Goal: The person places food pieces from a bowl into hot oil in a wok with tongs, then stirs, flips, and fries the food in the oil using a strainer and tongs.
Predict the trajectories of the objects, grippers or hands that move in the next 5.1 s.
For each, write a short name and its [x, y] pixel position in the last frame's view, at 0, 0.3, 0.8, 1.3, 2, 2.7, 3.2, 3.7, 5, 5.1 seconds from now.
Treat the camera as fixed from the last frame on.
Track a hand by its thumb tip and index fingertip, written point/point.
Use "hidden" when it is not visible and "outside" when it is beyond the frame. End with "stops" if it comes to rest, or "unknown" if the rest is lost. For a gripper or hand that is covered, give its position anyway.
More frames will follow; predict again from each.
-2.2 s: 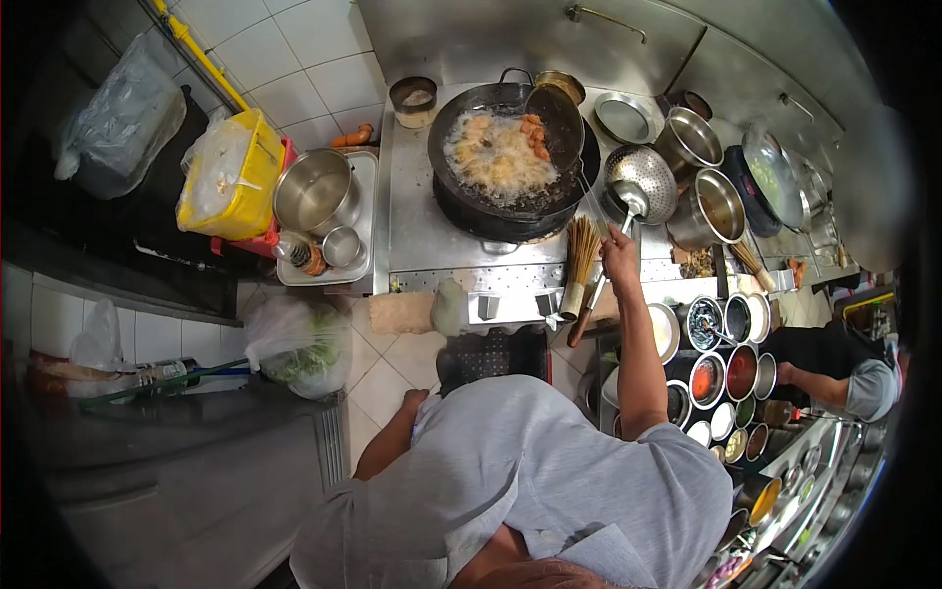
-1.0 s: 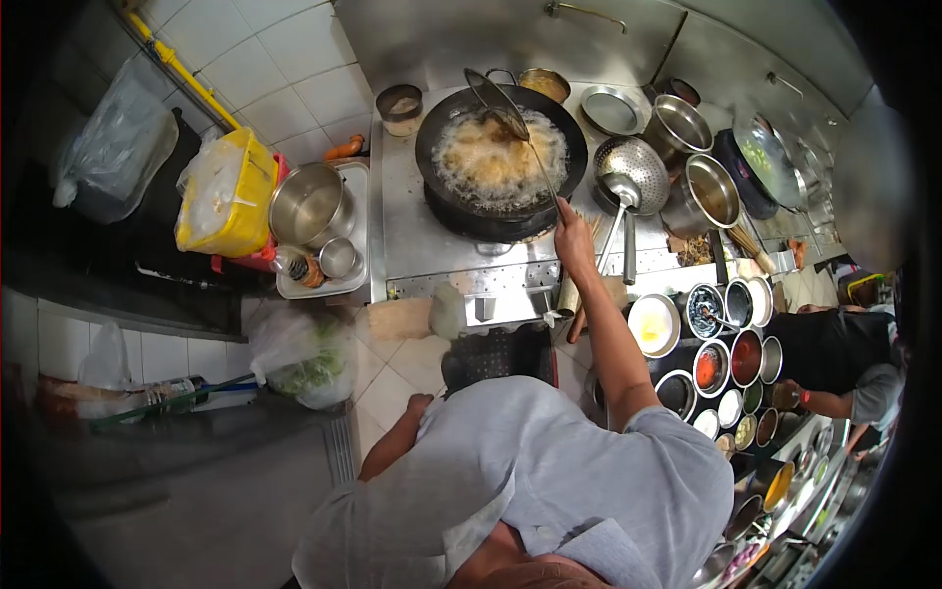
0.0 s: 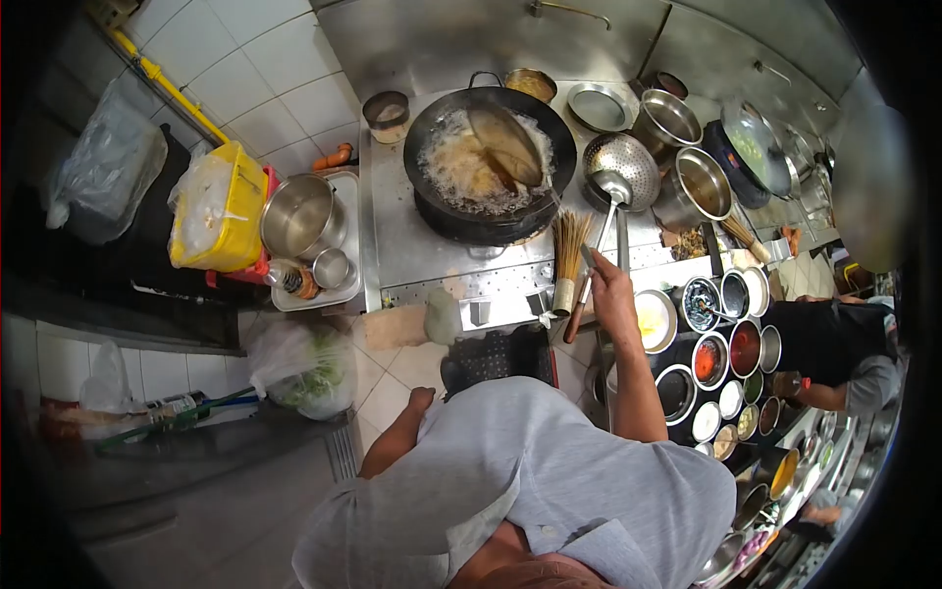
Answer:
wire mesh strainer: [505, 144] [559, 122] [524, 153] [484, 154] [519, 135] [515, 120] [480, 121] [500, 129] [675, 115] [675, 115]
left hand: [437, 392]/[430, 396] [435, 395]/[432, 402] [436, 403]/[432, 409] [437, 405]/[432, 409] [433, 404]/[430, 412] [434, 404]/[430, 410] [438, 401]/[434, 404] [438, 398]/[434, 405] [461, 398]/[456, 401] [461, 396]/[457, 400]
right hand: [594, 271]/[595, 252] [603, 243]/[607, 227] [575, 251]/[571, 242] [557, 246]/[552, 236] [584, 237]/[580, 222] [585, 238]/[585, 220] [557, 231]/[555, 211] [589, 244]/[582, 219] [709, 196]/[703, 194] [712, 211]/[705, 206]

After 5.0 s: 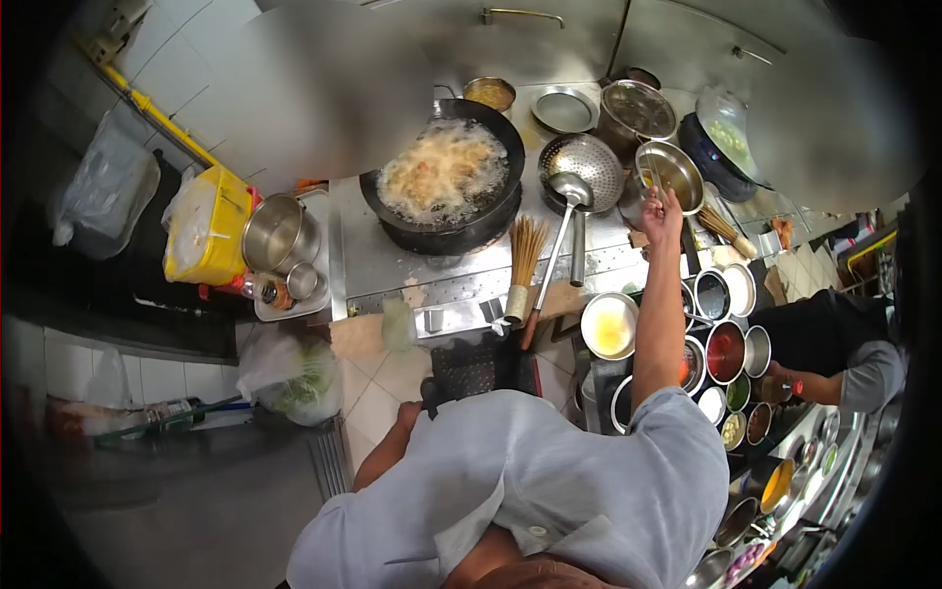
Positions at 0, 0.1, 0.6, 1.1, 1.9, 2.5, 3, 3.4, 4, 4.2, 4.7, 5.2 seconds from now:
left hand: [425, 404]/[421, 407] [424, 401]/[422, 406] [413, 406]/[409, 407] [411, 396]/[406, 394] [479, 416]/[473, 410] [535, 471]/[543, 456] [492, 455]/[489, 450] [434, 416]/[425, 418] [404, 423]/[400, 422] [403, 426]/[398, 426] [397, 432]/[391, 433] [395, 429]/[391, 428]
right hand: [665, 189]/[658, 187] [667, 205]/[658, 199] [531, 384]/[522, 390] [543, 471]/[536, 470] [533, 495]/[520, 494] [543, 461]/[519, 452] [541, 447]/[535, 443] [529, 466]/[523, 467] [524, 446]/[519, 446] [522, 428]/[518, 427] [505, 430]/[503, 435] [499, 433]/[497, 434]

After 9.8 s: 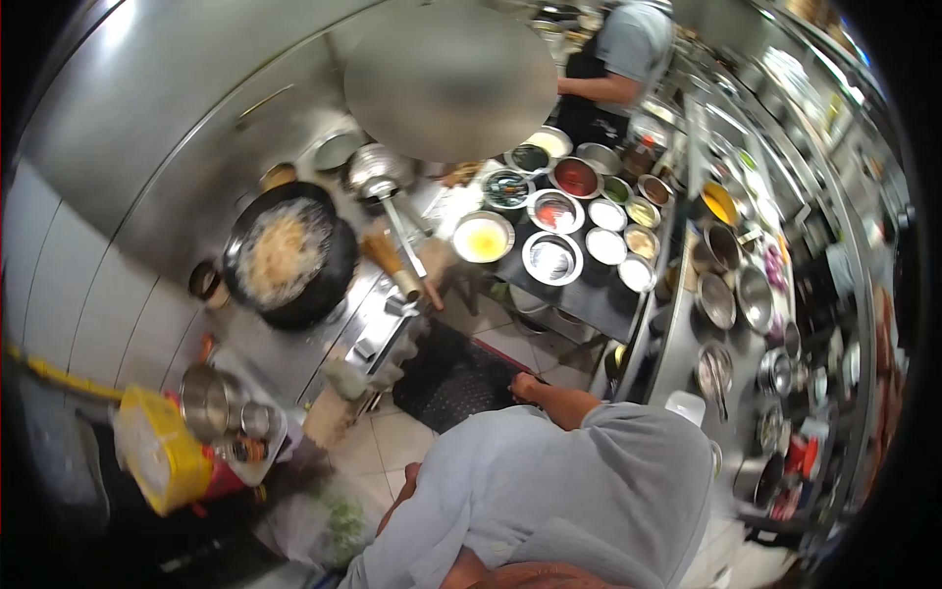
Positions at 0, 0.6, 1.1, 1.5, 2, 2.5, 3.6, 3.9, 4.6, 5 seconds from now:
wire mesh strainer: [376, 102] [376, 102] [376, 102] [376, 102] [376, 102] [316, 125] [277, 245] [265, 239] [258, 245] [248, 246]
left hand: [431, 462]/[424, 467] [424, 447]/[420, 456] [419, 466]/[415, 469] [410, 465]/[415, 470] [421, 440]/[423, 444] [424, 441]/[425, 449] [421, 458]/[425, 463] [414, 451]/[418, 457] [416, 448]/[419, 455] [405, 448]/[414, 450]
right hand: [509, 388]/[513, 396] [513, 390]/[518, 400] [494, 366]/[493, 371] [466, 246]/[458, 259] [432, 115]/[427, 125] [392, 173]/[388, 171] [352, 231]/[344, 229] [350, 220]/[339, 216] [360, 227]/[343, 220] [351, 244]/[327, 234]

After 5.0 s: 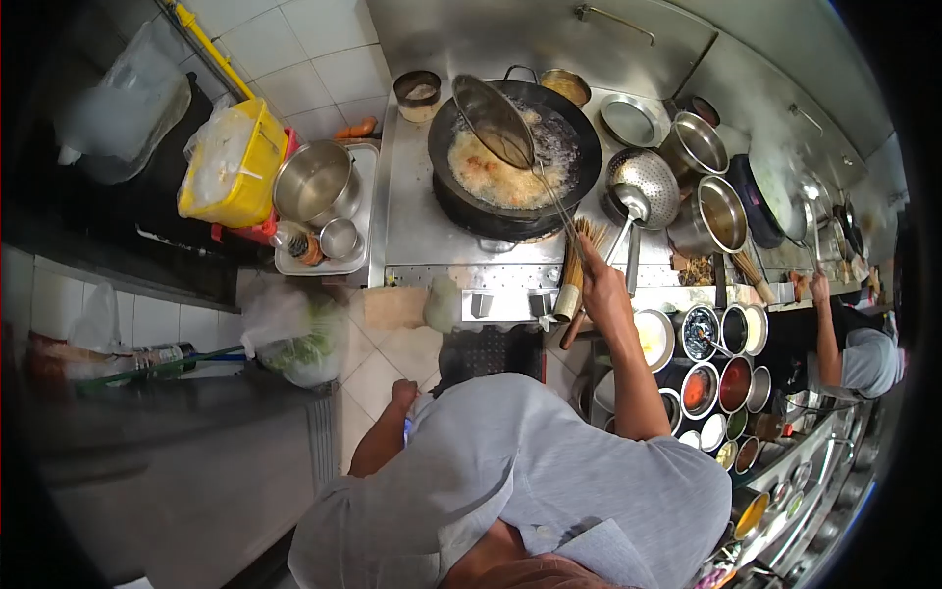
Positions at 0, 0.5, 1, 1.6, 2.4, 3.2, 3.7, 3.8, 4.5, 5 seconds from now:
wire mesh strainer: [493, 122] [534, 167] [538, 167] [504, 148] [581, 133] [507, 157] [550, 143] [549, 141] [555, 123] [540, 103]
left hand: [416, 383]/[418, 391] [422, 385]/[416, 385] [437, 359]/[432, 362] [421, 373]/[420, 377] [418, 380]/[414, 386] [414, 397]/[413, 401] [415, 388]/[417, 396] stops
right hand: [589, 267]/[581, 232] [589, 295]/[589, 266] [592, 293]/[595, 260] [585, 274]/[580, 242] [616, 253]/[619, 230] [571, 254]/[565, 239] [601, 250]/[602, 230] [603, 244]/[603, 226] [622, 252]/[621, 229] [616, 248]/[612, 219]

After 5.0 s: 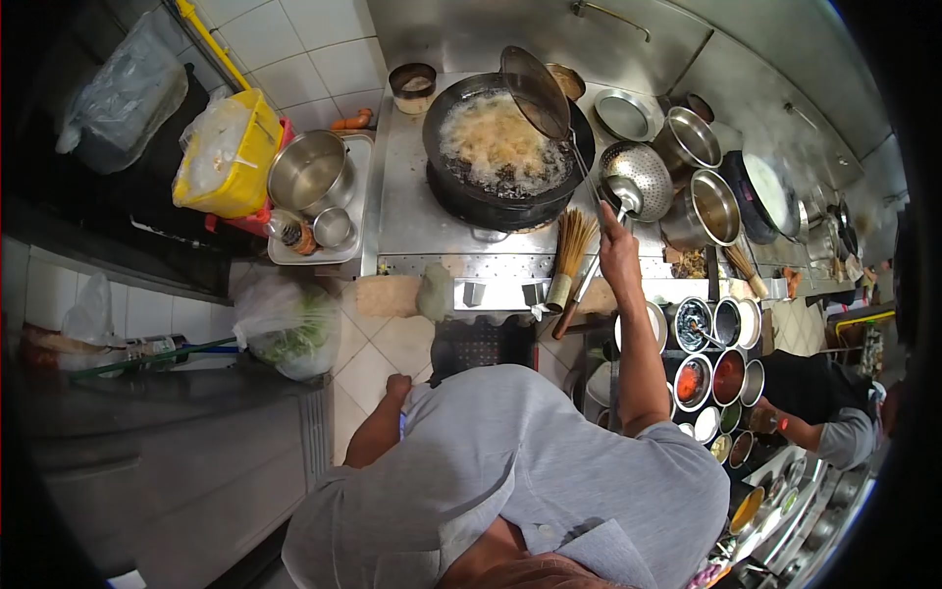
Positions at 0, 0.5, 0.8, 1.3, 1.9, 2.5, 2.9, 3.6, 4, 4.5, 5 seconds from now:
wire mesh strainer: [534, 93] [518, 127] [534, 121] [538, 115] [505, 132] [505, 136] [506, 149] [526, 139] [513, 157] [513, 142] [517, 139]
left hand: [410, 378]/[409, 383] [412, 378]/[408, 382] [412, 378]/[408, 381] [409, 375]/[407, 381] [408, 382]/[407, 387] [410, 380]/[405, 384] [408, 373]/[409, 379] [407, 375]/[409, 383] [407, 369]/[410, 375] [398, 362]/[401, 369] [397, 372]/[401, 378]
right hand: [608, 235]/[604, 206] [610, 246]/[601, 217] [634, 245]/[627, 216] [614, 205]/[608, 183] [578, 228]/[568, 202] [564, 238]/[558, 212] [565, 260]/[560, 232] [574, 240]/[575, 224] [541, 273]/[548, 254] [544, 267]/[554, 238] [540, 256]/[551, 234]

